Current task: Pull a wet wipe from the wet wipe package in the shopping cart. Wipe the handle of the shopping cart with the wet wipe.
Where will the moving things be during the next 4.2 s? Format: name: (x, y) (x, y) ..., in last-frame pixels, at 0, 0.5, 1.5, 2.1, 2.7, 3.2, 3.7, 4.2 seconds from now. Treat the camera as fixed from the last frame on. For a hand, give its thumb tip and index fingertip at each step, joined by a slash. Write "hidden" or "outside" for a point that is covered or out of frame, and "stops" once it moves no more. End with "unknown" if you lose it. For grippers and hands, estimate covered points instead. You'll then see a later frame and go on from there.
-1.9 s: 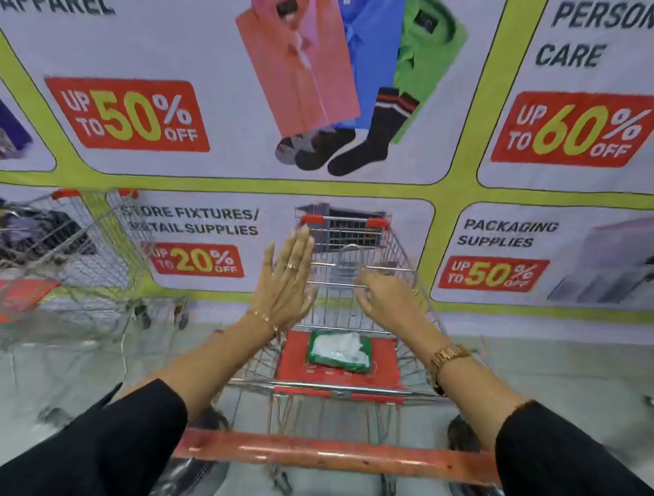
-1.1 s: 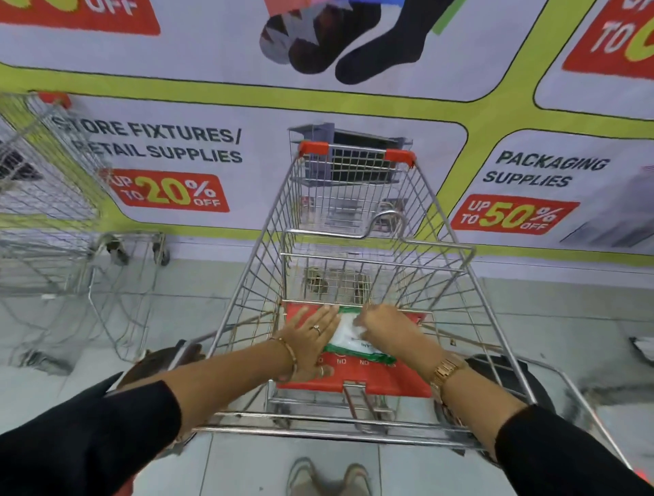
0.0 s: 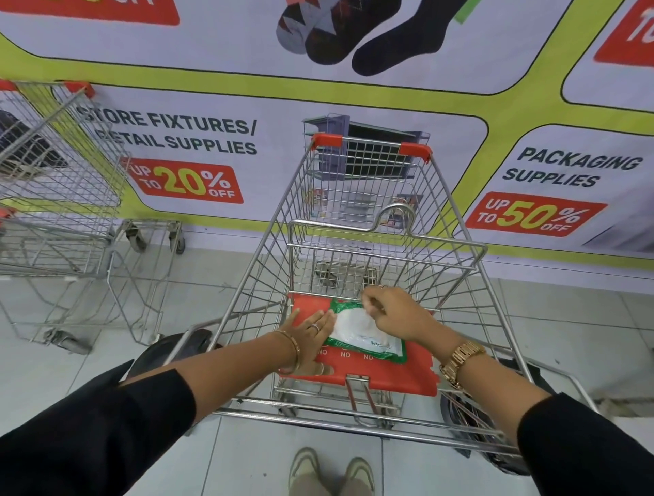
white wet wipe: (356, 323) (361, 322) (371, 307) (364, 290) (355, 318) outside outside outside
left hand: (335, 367)/(334, 312) (351, 335)/(347, 297) (348, 337)/(334, 305) (356, 295)/(347, 311) (326, 281)/(320, 307) outside outside outside
right hand: (378, 310)/(372, 313) (372, 307)/(369, 311) (359, 271)/(351, 269) (376, 249)/(360, 249) (395, 243)/(361, 270) outside outside outside

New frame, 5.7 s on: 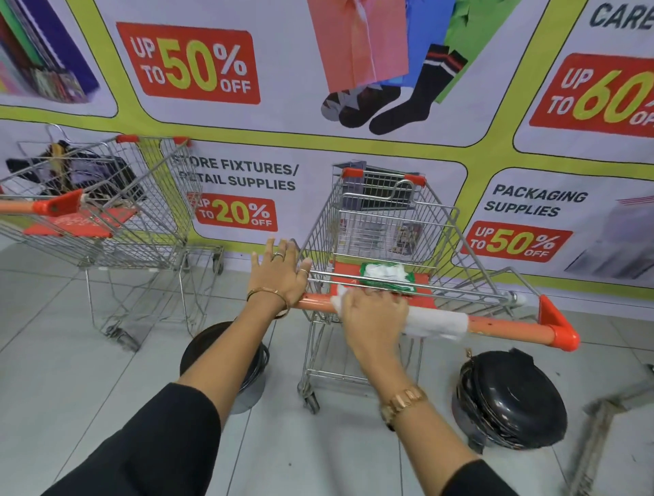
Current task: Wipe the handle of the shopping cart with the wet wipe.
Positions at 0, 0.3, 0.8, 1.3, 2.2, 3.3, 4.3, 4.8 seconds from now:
white wet wipe: (407, 318) (464, 324) (361, 311) (378, 309) (494, 321) (486, 323) (442, 324) (503, 330)
left hand: (306, 258)/(291, 238) (293, 255)/(282, 235) (290, 250)/(285, 238) (287, 248)/(283, 243) (293, 263)/(284, 234) (292, 265)/(287, 238) (299, 265)/(289, 237) (297, 267)/(287, 240)
right hand: (355, 292)/(355, 310) (410, 302)/(407, 317) (300, 284)/(308, 298) (326, 289)/(330, 303) (444, 304)/(443, 316) (442, 306)/(437, 320) (404, 304)/(393, 316) (456, 304)/(446, 318)

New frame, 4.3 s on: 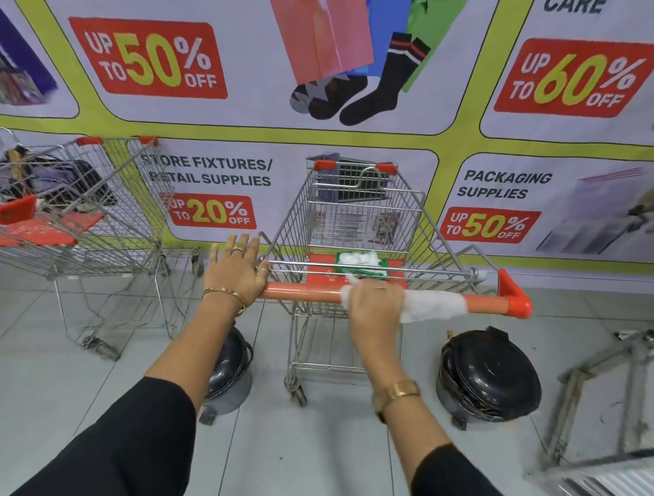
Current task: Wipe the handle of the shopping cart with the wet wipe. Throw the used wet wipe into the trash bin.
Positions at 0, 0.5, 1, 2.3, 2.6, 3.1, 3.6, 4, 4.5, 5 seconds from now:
white wet wipe: (407, 304) (463, 306) (468, 308) (379, 301) (452, 305) (335, 275) (373, 199) (527, 196) outside outside
left hand: (265, 257)/(255, 230) (264, 259)/(253, 233) (263, 261)/(251, 235) (263, 261)/(252, 236) (266, 263)/(257, 236) (267, 257)/(260, 235) (323, 227)/(342, 236) (448, 194)/(449, 201) outside outside
right hand: (369, 287)/(361, 300) (419, 284)/(411, 299) (424, 290)/(412, 292) (329, 290)/(327, 291) (408, 287)/(407, 285) (330, 246)/(306, 245) (421, 132)/(386, 123) (601, 168)/(577, 149) outside outside

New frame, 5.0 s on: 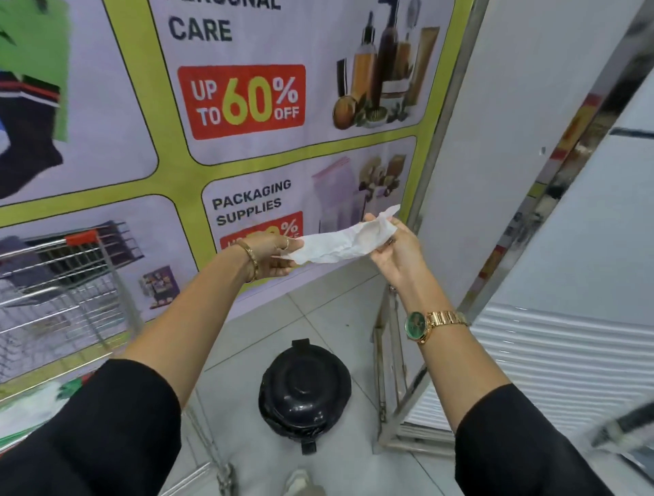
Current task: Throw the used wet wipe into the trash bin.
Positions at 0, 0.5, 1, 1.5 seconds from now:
white wet wipe: (342, 243) (337, 242) (319, 307) (305, 344)
left hand: (303, 244)/(299, 250) (310, 243)/(308, 244) (302, 307)/(300, 306) (290, 348)/(292, 347)
right hand: (378, 221)/(378, 214) (365, 227)/(364, 221) (339, 293)/(337, 288) (324, 345)/(318, 346)

